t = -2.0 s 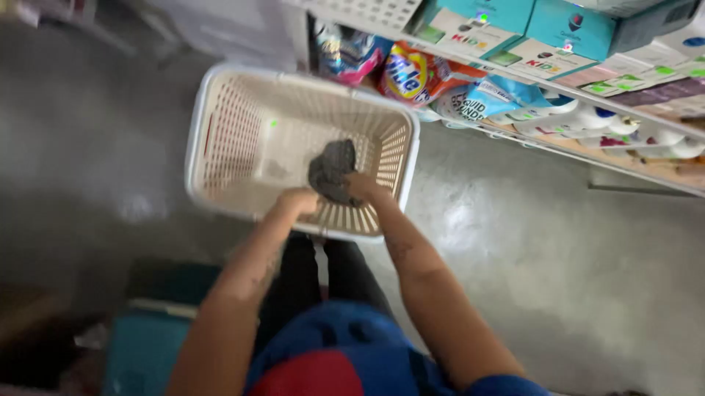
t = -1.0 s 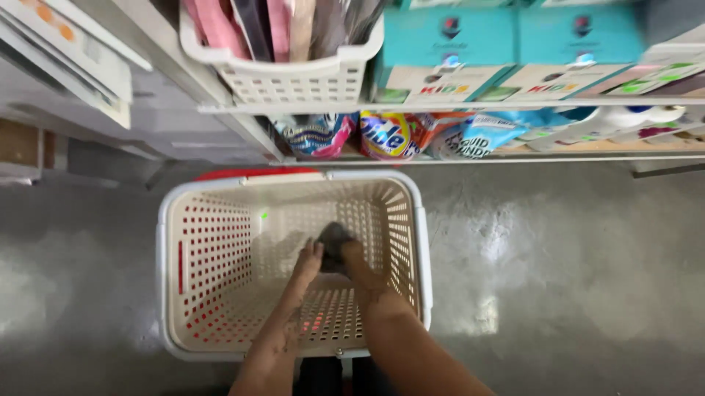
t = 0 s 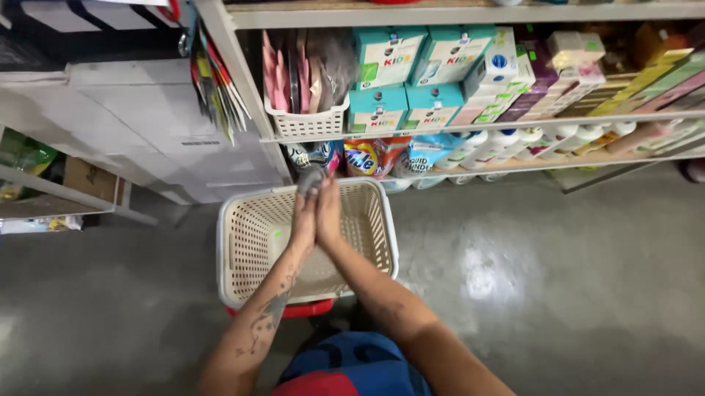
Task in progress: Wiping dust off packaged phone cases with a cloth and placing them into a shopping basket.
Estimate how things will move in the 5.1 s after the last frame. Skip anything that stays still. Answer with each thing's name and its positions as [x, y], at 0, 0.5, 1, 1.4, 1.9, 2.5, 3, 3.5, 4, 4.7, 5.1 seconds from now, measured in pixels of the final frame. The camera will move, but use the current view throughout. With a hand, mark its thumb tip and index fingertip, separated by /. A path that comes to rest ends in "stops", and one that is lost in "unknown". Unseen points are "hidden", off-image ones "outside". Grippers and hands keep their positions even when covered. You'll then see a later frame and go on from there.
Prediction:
gray cloth: [312, 180] [312, 181] [332, 185] [318, 176] [309, 163] [304, 156] [307, 154] [311, 148] [309, 150] [306, 149] [297, 168]
long white plastic tray: [308, 105] [308, 105] [308, 105] [299, 107] [294, 97] [292, 92] [292, 93] [301, 91] [303, 96] [299, 95] [293, 111]
bundle of pink bagged phone cases: [300, 77] [300, 77] [300, 77] [289, 90] [282, 80] [281, 76] [280, 76] [291, 79] [290, 84] [286, 84] [278, 99]
left hand: [313, 193]/[315, 181] [311, 184]/[309, 185] [297, 144]/[295, 150] [283, 124]/[290, 138] [278, 117]/[285, 123] [275, 109]/[281, 116] [275, 110]/[283, 122] [289, 109]/[295, 113] [292, 118]/[296, 117] [289, 113]/[294, 115] [286, 136]/[289, 129]
right hand: [327, 182]/[328, 170] [324, 178]/[315, 166] [330, 138]/[324, 141] [326, 123]/[321, 137] [318, 112]/[307, 122] [316, 106]/[306, 116] [313, 104]/[297, 114] [313, 110]/[304, 111] [314, 111]/[304, 113] [313, 107]/[301, 112] [307, 129]/[301, 119]

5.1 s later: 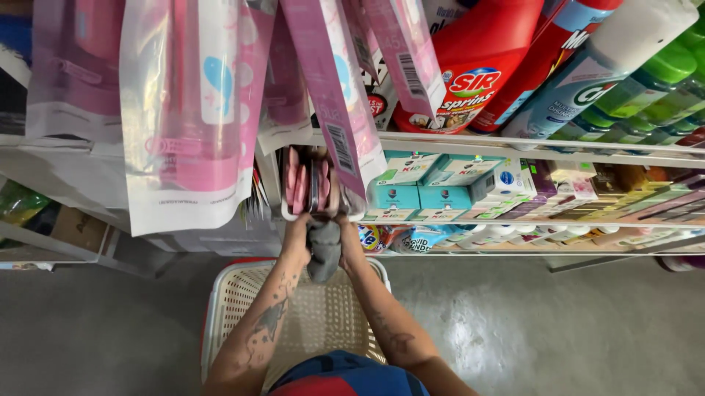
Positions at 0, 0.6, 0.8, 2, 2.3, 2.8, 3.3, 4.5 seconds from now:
gray cloth: [323, 249] [328, 254] [334, 266] [386, 383] outside outside outside [435, 262]
long white plastic tray: [322, 194] [321, 197] [328, 203] [364, 256] [374, 262] [373, 275] [392, 330] [323, 262]
bundle of dark and neon phone cases: hidden hidden hidden [339, 171] [342, 170] [335, 186] [322, 274] [255, 265]
stack of white boxed phone cases: hidden hidden hidden [381, 169] [389, 172] [381, 177] [344, 253] [253, 235]
bundle of beige phone cases: hidden hidden hidden [373, 208] [378, 224] [380, 241] [380, 306] [306, 248]
bright pink wallet case: hidden hidden hidden [331, 219] [339, 237] [342, 260] [358, 338] [313, 280]
bundle of brown and beige phone cases: hidden hidden hidden [372, 254] [382, 275] [390, 295] [417, 353] [349, 250]
bundle of pink bagged phone cases: [311, 185] [308, 189] [316, 195] [367, 314] [382, 339] [397, 364] outside [392, 258]
left hand: [313, 216]/[316, 208] [313, 213]/[316, 207] [316, 228]/[324, 228] [319, 236]/[315, 220] [332, 218]/[334, 212] [327, 227]/[313, 211] [327, 324]/[318, 307] [285, 287]/[276, 288]
right hand: [335, 214]/[329, 203] [340, 214]/[332, 205] [345, 224]/[335, 216] [392, 346]/[377, 341] [413, 361]/[400, 353] [437, 381]/[426, 379] [492, 390]/[483, 376] [414, 241]/[416, 235]

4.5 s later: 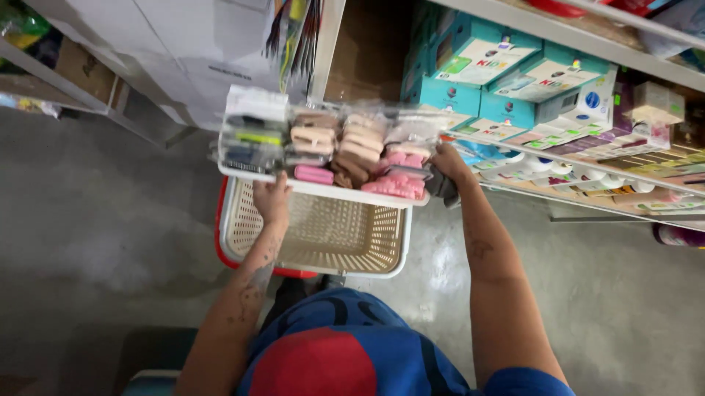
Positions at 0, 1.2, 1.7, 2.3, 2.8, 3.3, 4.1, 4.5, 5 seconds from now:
gray cloth: [443, 185] [435, 186] [361, 232] [272, 212] [272, 211] [280, 212] [277, 211] [284, 226] [334, 272]
long white plastic tray: [327, 160] [327, 160] [307, 179] [287, 171] stops
bundle of dark and neon phone cases: [253, 145] [256, 151] [223, 188] [202, 168] [189, 166] [200, 170] [166, 175] [110, 197] [268, 231]
stack of white boxed phone cases: [257, 106] [255, 109] [236, 134] [216, 126] stops
bundle of beige phone cases: [313, 136] [311, 140] [287, 162] [267, 153] stops
bright pink wallet case: [314, 175] [313, 175] [292, 190] [284, 183] stops
bundle of brown and beige phone cases: [359, 151] [357, 150] [331, 167] [312, 161] stops
bundle of pink bagged phone cases: [403, 168] [402, 165] [381, 180] [361, 175] stops
left hand: [283, 174]/[273, 174] [276, 176]/[274, 177] [222, 191]/[215, 193] [238, 178]/[212, 144] [247, 183]/[221, 137] [256, 186]/[223, 136] [249, 186]/[210, 126] [244, 202]/[198, 147] [293, 253]/[282, 208]
right hand: [427, 159]/[430, 154] [429, 153]/[433, 144] [342, 191]/[345, 185] [260, 176]/[278, 146] [257, 184]/[280, 132] [263, 185]/[284, 138] [258, 184]/[286, 137] [264, 202]/[303, 143] [319, 254]/[340, 208]

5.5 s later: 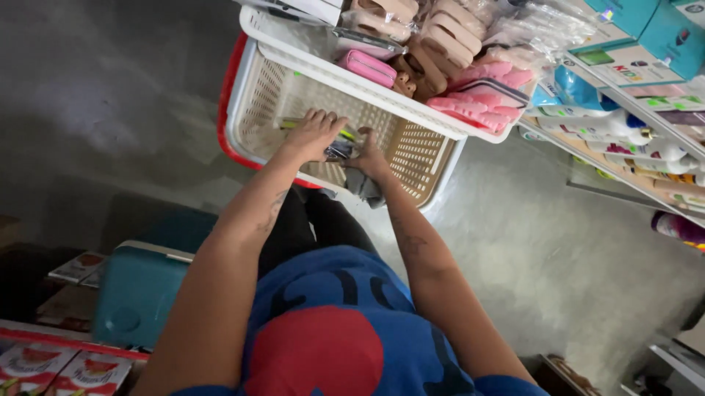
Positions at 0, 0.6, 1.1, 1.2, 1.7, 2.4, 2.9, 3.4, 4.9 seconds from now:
gray cloth: [365, 186] [368, 187] [353, 95] [353, 80] [352, 91] [366, 235] [341, 194] [383, 127] [382, 108]
bundle of dark and neon phone cases: [331, 141] [331, 145] [265, 143] stops
stack of white boxed phone cases: [308, 8] [308, 8] [308, 8] [308, 8] outside [339, 177] [311, 144] [309, 134] [309, 134]
bundle of beige phone cases: [381, 19] [381, 19] [381, 19] [381, 19] [381, 19] [381, 19] [381, 19] [396, 7] [384, 28]
left hand: [321, 157]/[344, 118] [339, 143]/[356, 127] [311, 29]/outside [315, 24]/outside [315, 28]/outside [324, 190]/[350, 148] [302, 148]/[318, 131] [350, 56]/outside [358, 60]/outside
right hand: [342, 162]/[362, 127] [352, 170]/[363, 129] [357, 44]/outside [357, 35]/outside [354, 45]/outside [354, 203]/[380, 162] [328, 170]/[339, 142] [391, 66]/[410, 23] [389, 65]/[415, 14]

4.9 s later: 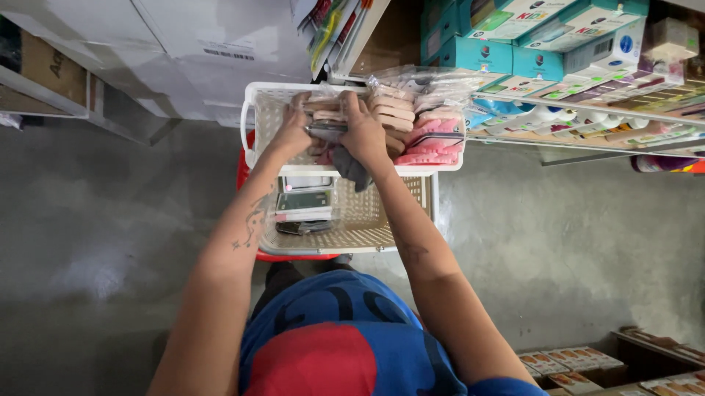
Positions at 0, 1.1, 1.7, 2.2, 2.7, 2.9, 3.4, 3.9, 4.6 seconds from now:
gray cloth: [350, 166] [347, 198] [343, 292] [334, 245] [342, 238] [347, 199] [348, 195] [358, 258] [382, 186]
bundle of beige phone cases: [327, 116] [311, 135] [300, 230] [307, 203] [295, 183] [309, 197] stops
bright pink wallet case: [323, 157] [323, 157] [323, 157] [323, 157] [323, 157] [326, 152] [332, 150] [340, 217] [333, 210]
bundle of brown and beige phone cases: [392, 116] [392, 116] [392, 116] [392, 116] [392, 116] [392, 116] [392, 116] [392, 116] [423, 121]
left hand: [317, 139]/[305, 90] [316, 173]/[297, 133] [309, 277]/[289, 246] [304, 228]/[292, 198] [312, 200]/[311, 190] [311, 154]/[313, 135] [324, 156]/[330, 134] [334, 217]/[332, 199] [354, 136]/[375, 87]
right hand: [342, 134]/[345, 95] [329, 175]/[333, 141] [326, 277]/[328, 248] [317, 223]/[324, 198] [327, 214]/[324, 199] [342, 158]/[336, 147] [340, 158]/[342, 133] [341, 229]/[349, 208] [388, 147]/[398, 110]

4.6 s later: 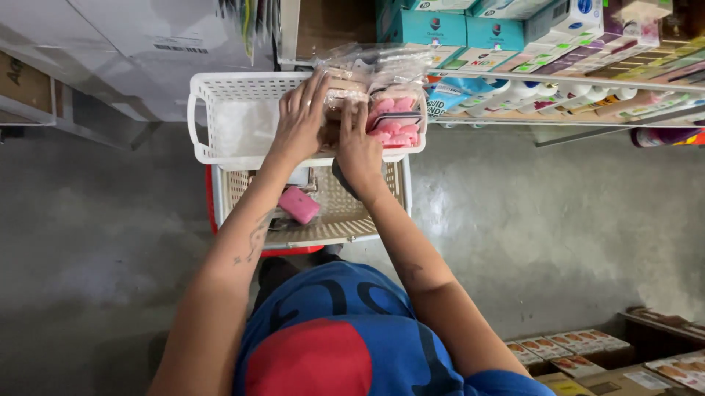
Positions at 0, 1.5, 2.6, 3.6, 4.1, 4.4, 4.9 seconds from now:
gray cloth: [344, 178] [336, 243] [420, 166] [417, 148] [415, 147] [423, 145] [421, 153]
bundle of brown and beige phone cases: [342, 107] [309, 206] [331, 196] stops
bundle of pink bagged phone cases: [395, 116] [395, 116] [395, 116] [380, 118] [386, 116] [388, 116] [384, 127]
left hand: [312, 129]/[323, 76] [319, 235]/[310, 182] [306, 120]/[304, 116] [328, 94]/[311, 84] [346, 92]/[354, 73] [351, 92]/[347, 79] [353, 115]/[345, 96]
right hand: [348, 138]/[353, 98] [328, 251]/[329, 191] [423, 126]/[427, 121] [407, 110]/[410, 104] [412, 109]/[417, 91] [414, 110]/[422, 88] [413, 116]/[417, 108]

